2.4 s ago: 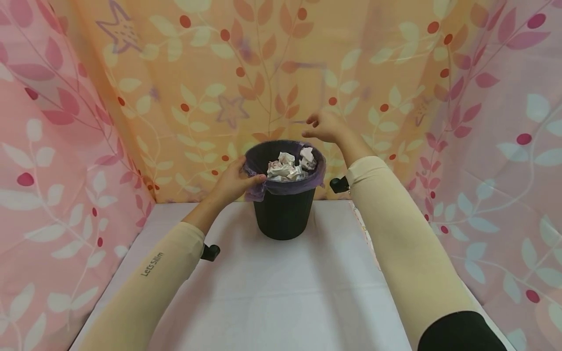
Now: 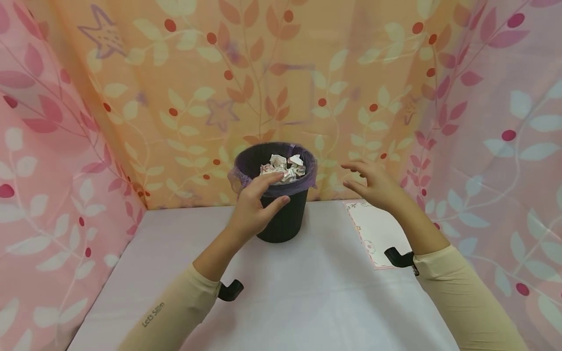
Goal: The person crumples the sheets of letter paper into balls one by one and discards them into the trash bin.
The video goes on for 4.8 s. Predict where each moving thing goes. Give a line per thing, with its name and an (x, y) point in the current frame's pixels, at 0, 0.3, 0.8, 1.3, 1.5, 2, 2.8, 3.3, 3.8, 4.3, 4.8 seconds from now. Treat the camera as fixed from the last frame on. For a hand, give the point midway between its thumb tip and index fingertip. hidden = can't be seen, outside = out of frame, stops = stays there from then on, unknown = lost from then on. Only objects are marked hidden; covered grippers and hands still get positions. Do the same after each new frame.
letter paper with decorated border: (384, 233) (384, 233) (384, 233) (384, 233) (384, 233) (384, 233) (375, 236) (361, 243) (355, 245) (347, 254) (337, 269)
left hand: (285, 188) (312, 207) (334, 230) (342, 243) (345, 246) (352, 257) (349, 261) (346, 263) (344, 267) (328, 274) (312, 287)
right hand: (342, 175) (352, 183) (371, 201) (384, 215) (388, 221) (393, 238) (383, 256) (369, 263) (365, 267) (365, 249) (358, 235)

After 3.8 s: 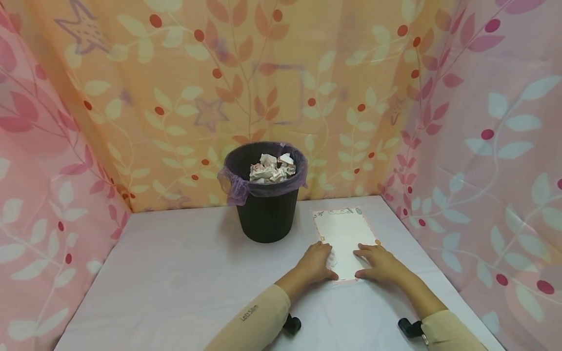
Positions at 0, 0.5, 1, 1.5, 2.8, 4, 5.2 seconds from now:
letter paper with decorated border: (349, 243) (341, 251) (331, 265) (330, 265) (330, 263) (337, 255) (296, 245)
left hand: (335, 265) (319, 273) (304, 286) (300, 289) (299, 288) (296, 267) (253, 247)
right hand: (355, 264) (355, 246) (348, 233) (346, 234) (353, 233) (367, 238) (337, 230)

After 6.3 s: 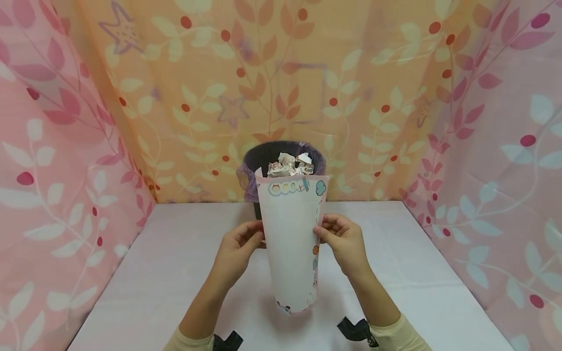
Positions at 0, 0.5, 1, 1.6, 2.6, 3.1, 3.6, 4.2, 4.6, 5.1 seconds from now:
letter paper with decorated border: (292, 240) (291, 241) (281, 235) (292, 238) (290, 238) (290, 259) (295, 257) (295, 256) (291, 255) (288, 266)
left hand: (265, 232) (276, 239) (275, 237) (278, 239) (277, 248) (284, 248) (283, 245) (288, 253) (281, 250) (280, 256)
right hand: (314, 226) (315, 220) (291, 238) (299, 237) (298, 244) (300, 241) (301, 240) (297, 248) (292, 250) (285, 268)

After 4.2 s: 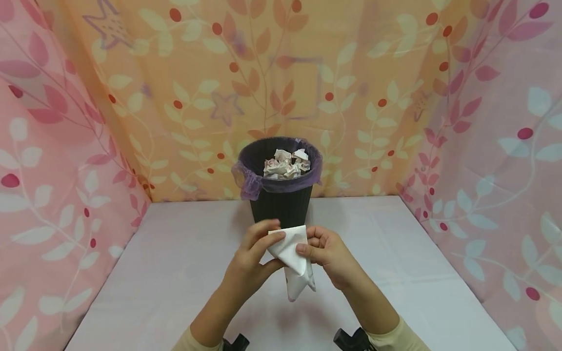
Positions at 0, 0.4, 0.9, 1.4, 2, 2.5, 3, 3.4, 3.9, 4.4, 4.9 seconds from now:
letter paper with decorated border: (292, 255) (288, 254) (285, 265) (294, 253) (291, 257) (295, 252) (283, 247) (286, 254) (285, 251) (289, 251) (295, 251)
right hand: (295, 247) (289, 249) (282, 267) (293, 257) (292, 260) (297, 249) (285, 254) (292, 255) (285, 255) (292, 255) (296, 248)

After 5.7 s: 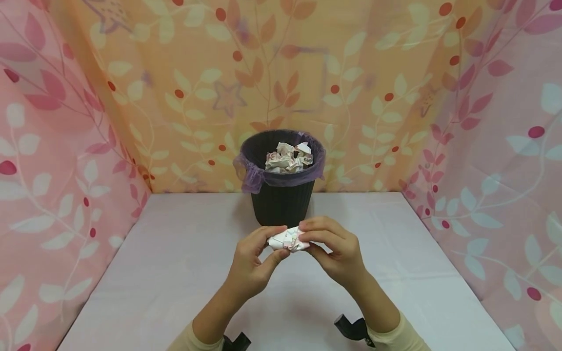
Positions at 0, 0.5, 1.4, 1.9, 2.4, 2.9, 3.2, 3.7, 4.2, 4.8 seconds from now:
left hand: (287, 243) (289, 243) (279, 233) (278, 238) (288, 240) (285, 242) (289, 248) (291, 244) (286, 244) (291, 250)
right hand: (300, 245) (301, 243) (287, 245) (285, 247) (294, 238) (292, 244) (296, 246) (297, 246) (289, 251) (291, 253)

